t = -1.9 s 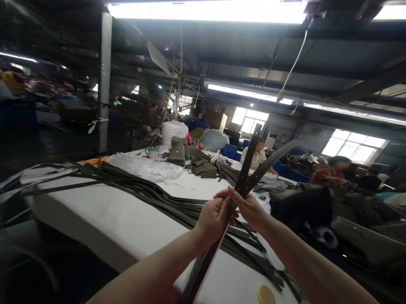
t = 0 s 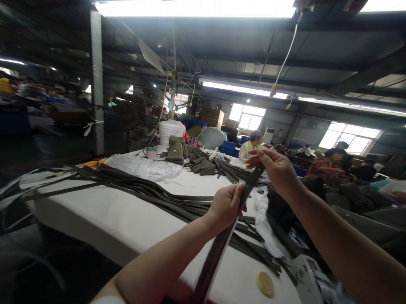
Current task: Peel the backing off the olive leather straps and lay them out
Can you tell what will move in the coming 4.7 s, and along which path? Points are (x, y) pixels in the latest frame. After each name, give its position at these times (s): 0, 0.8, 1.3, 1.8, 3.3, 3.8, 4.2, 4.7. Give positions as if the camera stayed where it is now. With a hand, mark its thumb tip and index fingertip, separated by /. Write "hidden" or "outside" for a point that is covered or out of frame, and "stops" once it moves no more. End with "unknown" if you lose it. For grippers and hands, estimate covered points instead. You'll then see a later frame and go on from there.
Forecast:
olive straps in clear sleeve: (217, 252) (202, 255) (244, 218) (220, 174) (195, 184) stops
left hand: (243, 184)/(244, 201) (225, 182)/(236, 197) (131, 281)/(137, 274) (159, 166)/(156, 158) (189, 245)/(184, 233) stops
right hand: (255, 152)/(249, 153) (214, 224)/(211, 235) unknown

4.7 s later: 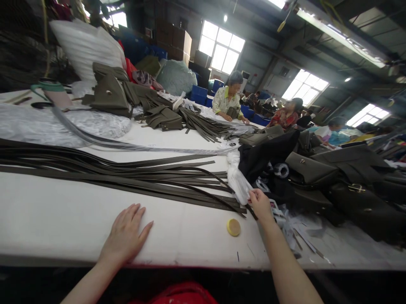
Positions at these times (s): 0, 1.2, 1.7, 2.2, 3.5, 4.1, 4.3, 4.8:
translucent plastic sleeve: (242, 189) (14, 288) (52, 300) outside outside outside outside (166, 277)
right hand: (250, 192)/(249, 194) (191, 203)/(184, 204) unknown

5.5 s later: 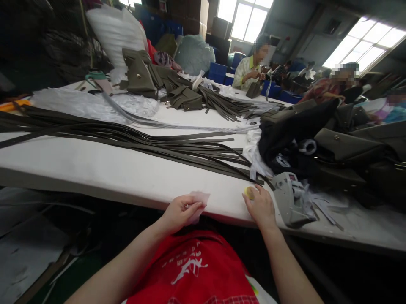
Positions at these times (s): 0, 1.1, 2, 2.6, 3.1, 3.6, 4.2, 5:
translucent plastic sleeve: (198, 207) (191, 216) (186, 211) (173, 190) (168, 179) (169, 199) (164, 213) (177, 203)
pair of olive leather straps: hidden hidden (147, 137) (167, 137) (180, 138) (178, 118) (186, 174) (187, 180)
left hand: (204, 204)/(205, 212) (199, 212)/(196, 225) (191, 217)/(187, 229) (179, 186)/(180, 196) (170, 180)/(173, 192) (177, 187)/(181, 193) (172, 215)/(182, 217) (183, 208)/(184, 217)
right hand: (244, 195)/(247, 190) (197, 206)/(198, 210) (186, 201)/(191, 208) (206, 140)/(207, 140) (215, 137)/(212, 137) (210, 127)/(212, 132) (186, 148)/(177, 156) (188, 194)/(188, 196)

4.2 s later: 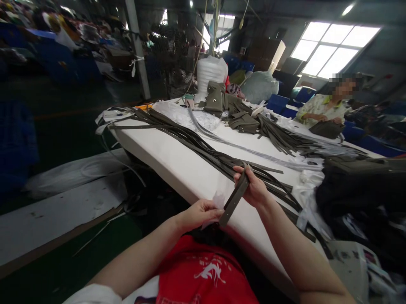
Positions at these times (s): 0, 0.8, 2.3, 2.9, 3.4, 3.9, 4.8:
translucent plastic sleeve: (216, 209) (223, 207) (217, 228) (214, 236) (215, 238) (217, 239) (219, 243)
pair of olive leather straps: (240, 186) (244, 191) (250, 188) (287, 200) (288, 200) (294, 199) (268, 195)
left hand: (224, 214)/(227, 221) (229, 214)/(225, 223) (232, 222)/(226, 233) (232, 227)/(229, 235) (235, 232)/(232, 240) (237, 227)/(235, 238) (247, 217)/(235, 228)
right hand: (247, 165)/(235, 168) (236, 204)/(232, 206) (233, 207)/(228, 209) (319, 199)/(282, 198) (314, 196)/(279, 197) (326, 197)/(286, 199) (274, 182)/(258, 195)

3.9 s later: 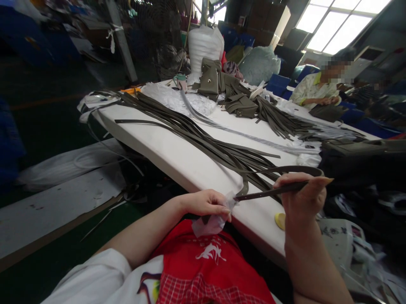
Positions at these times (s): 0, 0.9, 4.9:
translucent plastic sleeve: (211, 225) (214, 228) (185, 204)
pair of olive leather straps: (292, 185) (264, 180) (211, 173)
left hand: (231, 213)/(230, 223) (242, 202)/(230, 214) unknown
right hand: (325, 180)/(283, 184) (271, 167)/(254, 181) (203, 177)/(210, 187)

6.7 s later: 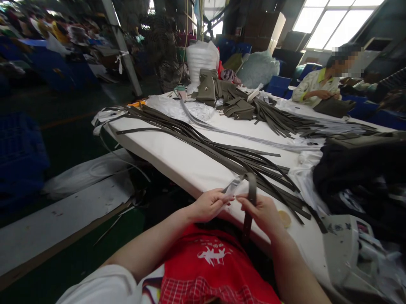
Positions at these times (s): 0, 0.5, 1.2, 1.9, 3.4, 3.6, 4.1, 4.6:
translucent plastic sleeve: (230, 192) (231, 205) (234, 200) (221, 206) (231, 199) (226, 210) (231, 195) (210, 217)
pair of olive leather straps: (252, 179) (288, 182) (263, 184) (246, 187) (248, 189) (270, 196) (260, 172) (250, 181)
left hand: (231, 199)/(236, 205) (233, 209)/(229, 221) (236, 208)/(237, 221) (229, 199)/(238, 196) (232, 194)/(226, 208) (227, 204)/(224, 218) (233, 184)/(229, 202) (236, 186)/(236, 199)
right hand: (239, 198)/(237, 199) (325, 165)/(297, 176) (271, 172)/(258, 182) (247, 202)/(238, 188) (254, 170)/(252, 183) (317, 166)/(302, 181) (240, 172)/(228, 179) (262, 156)/(249, 157)

